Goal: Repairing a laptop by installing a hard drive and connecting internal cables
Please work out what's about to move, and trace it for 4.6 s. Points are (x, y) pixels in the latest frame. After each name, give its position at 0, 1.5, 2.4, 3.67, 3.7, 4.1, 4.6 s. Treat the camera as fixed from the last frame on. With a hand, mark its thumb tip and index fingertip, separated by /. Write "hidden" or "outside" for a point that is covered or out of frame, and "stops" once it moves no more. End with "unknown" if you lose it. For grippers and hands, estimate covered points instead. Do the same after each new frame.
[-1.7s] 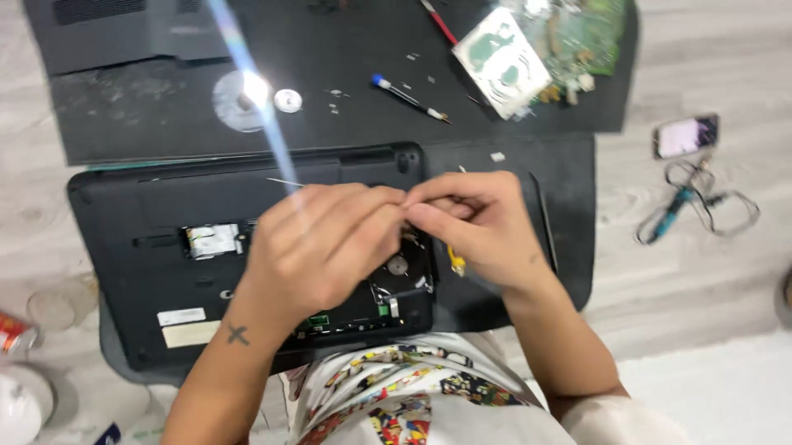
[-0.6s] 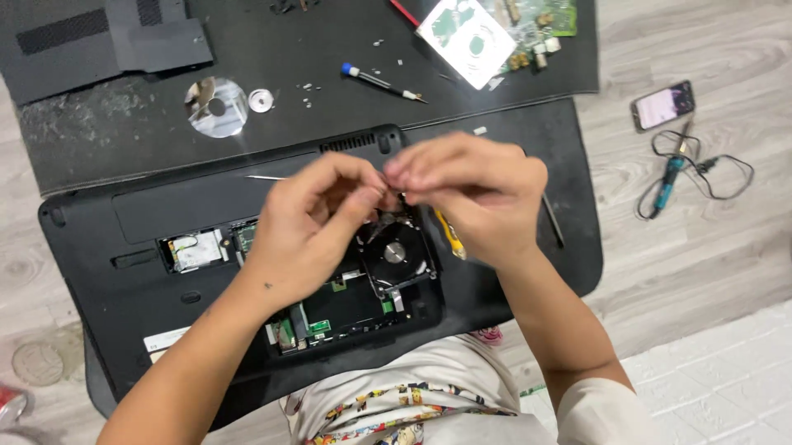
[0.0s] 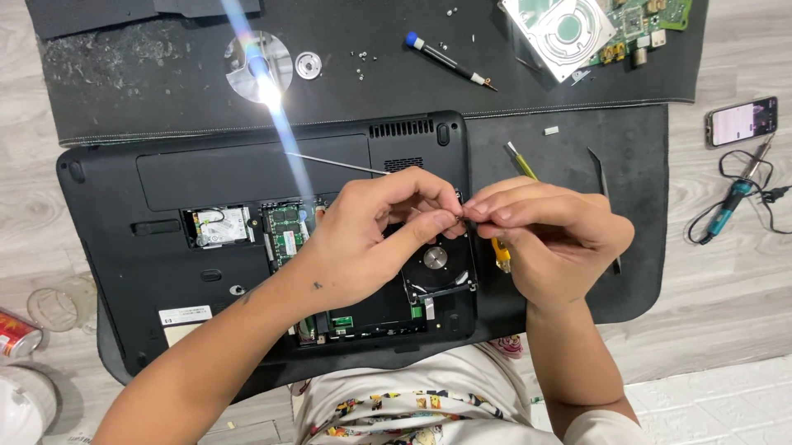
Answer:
tiny dark screw: (465, 219) (466, 216) (451, 218) (435, 211) stops
left hand: (442, 223)/(453, 217) (442, 225)/(459, 214) (435, 223)/(440, 216) (423, 215)/(427, 213) stops
right hand: (485, 221)/(504, 223) (482, 223)/(515, 229) (462, 218)/(473, 220) (442, 214)/(447, 210) (443, 214)/(449, 209) stops

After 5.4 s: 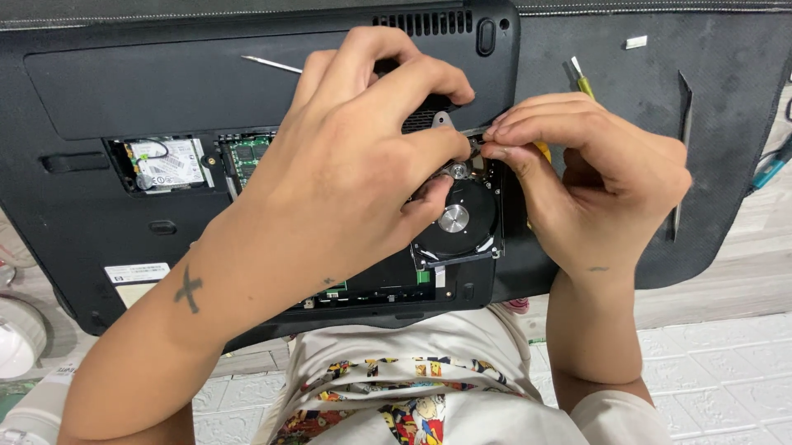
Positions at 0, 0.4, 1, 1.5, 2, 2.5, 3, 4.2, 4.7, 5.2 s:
left hand: (435, 175)/(446, 159) (441, 179)/(444, 161) (441, 181)/(443, 167) (442, 178)/(445, 165) (443, 179)/(456, 160) (442, 167)/(457, 140) (450, 166)/(466, 131) (451, 175)/(462, 143) stops

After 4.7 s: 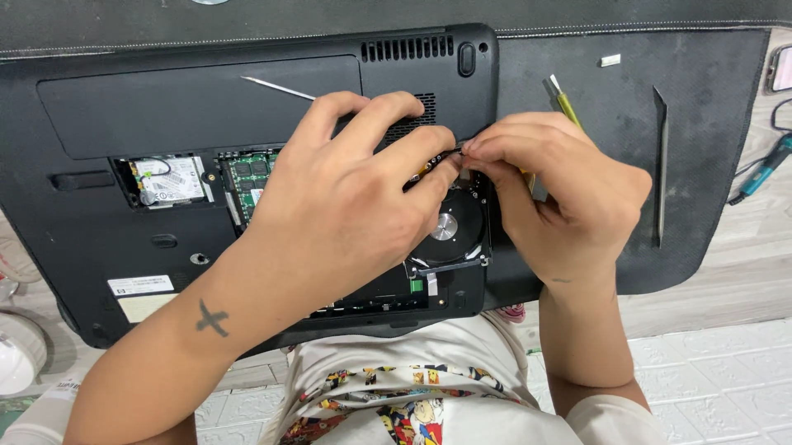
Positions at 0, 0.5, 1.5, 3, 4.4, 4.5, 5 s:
left hand: (436, 184)/(444, 156) (436, 185)/(445, 153) (437, 178)/(448, 151) (430, 182)/(427, 174) (446, 186)/(444, 151) (451, 178)/(448, 148) (464, 161)/(462, 154)
right hand: (477, 160)/(474, 155) (480, 157)/(477, 156) (486, 163)/(469, 149) (460, 159)/(470, 159) (476, 161)/(474, 151) (480, 160)/(477, 146) (549, 190)/(553, 146)

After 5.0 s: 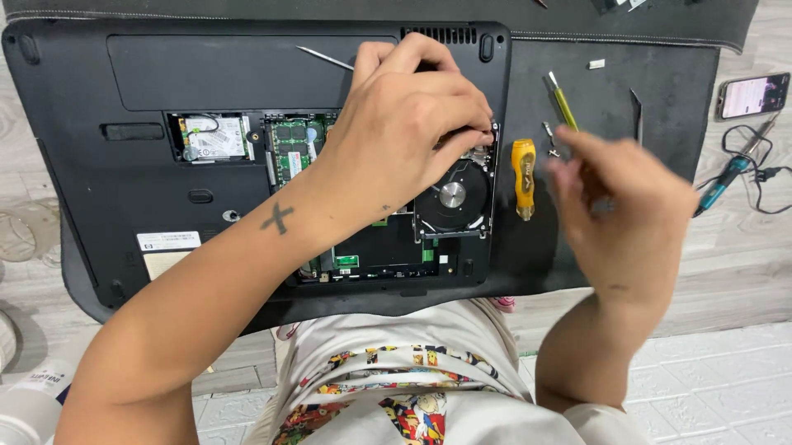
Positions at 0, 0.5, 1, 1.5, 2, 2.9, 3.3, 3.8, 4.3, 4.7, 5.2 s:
stubby yellow-handled screwdriver: (523, 178) (592, 143) (546, 134) (540, 128) (542, 131) (526, 131) (513, 134) (526, 136) (521, 138) (533, 144) (534, 137)
left hand: (482, 136)/(481, 129) (485, 135)/(482, 130) (481, 133)/(483, 125) (486, 133)/(489, 126) (481, 130)/(486, 124) (483, 134)/(481, 128) (479, 149)/(477, 130) (404, 232)/(472, 113) (409, 228)/(468, 114) (407, 230)/(466, 121) (412, 228)/(473, 115)
right hand: (546, 172)/(551, 131) (546, 150)/(651, 116) (512, 137)/(578, 116) (519, 145)/(569, 95) (524, 144)/(572, 98) (527, 139)/(534, 99) (513, 136)/(511, 111) (497, 136)/(523, 113) (501, 136)/(520, 104) (491, 141)/(532, 129) (527, 132)/(545, 100)

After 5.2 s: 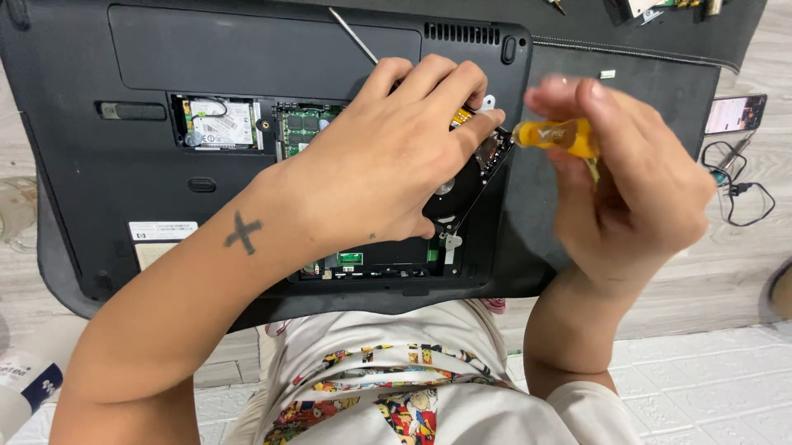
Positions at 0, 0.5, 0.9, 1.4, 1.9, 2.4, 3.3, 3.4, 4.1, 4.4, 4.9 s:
open hard drive: (460, 173) (460, 175) (460, 176) (461, 174) (461, 168) (478, 155) (474, 145) (474, 145) (482, 137) (475, 139) (475, 139)
stubby yellow-handled screwdriver: (554, 135) (551, 142) (546, 142) (556, 143) (646, 135) (593, 176) (550, 156) stops
left hand: (420, 222)/(491, 111) (418, 225)/(488, 115) (422, 221)/(491, 111) (418, 224)/(489, 116) (416, 229)/(494, 118) (479, 217)/(516, 35) (481, 116)/(475, 104) (482, 116)/(474, 107) (472, 84)/(481, 51) (388, 61)/(390, 15) outside
right hand: (549, 129)/(574, 97) (535, 127)/(575, 104) (532, 140)/(555, 108) (529, 129)/(567, 122) (657, 128)/(732, 78) (571, 184)/(616, 132) (542, 165)/(558, 123) (542, 164)/(559, 122) (606, 138)/(632, 82) (678, 0)/outside outside

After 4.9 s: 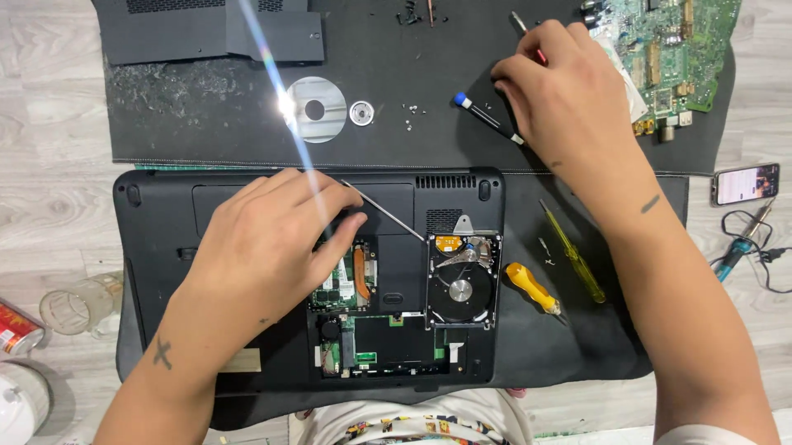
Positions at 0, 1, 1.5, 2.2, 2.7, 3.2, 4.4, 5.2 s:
stubby yellow-handled screwdriver: (533, 289) (533, 289) (533, 289) (533, 289) (533, 289) (533, 289) (533, 289) (561, 264)
left hand: (354, 217)/(351, 203) (451, 296)/(460, 279) (457, 308)/(458, 296) (430, 287)/(428, 275) (424, 266)/(431, 263) (411, 281)/(414, 241) (425, 291)/(424, 233) (434, 291)/(452, 267)
right hand: (508, 75)/(503, 70) (492, 270)/(490, 266) (478, 288)/(478, 287) (458, 273)/(454, 268) (451, 261)/(446, 252) (452, 252)/(447, 236) (555, 321)/(565, 287) (527, 298)/(540, 271)

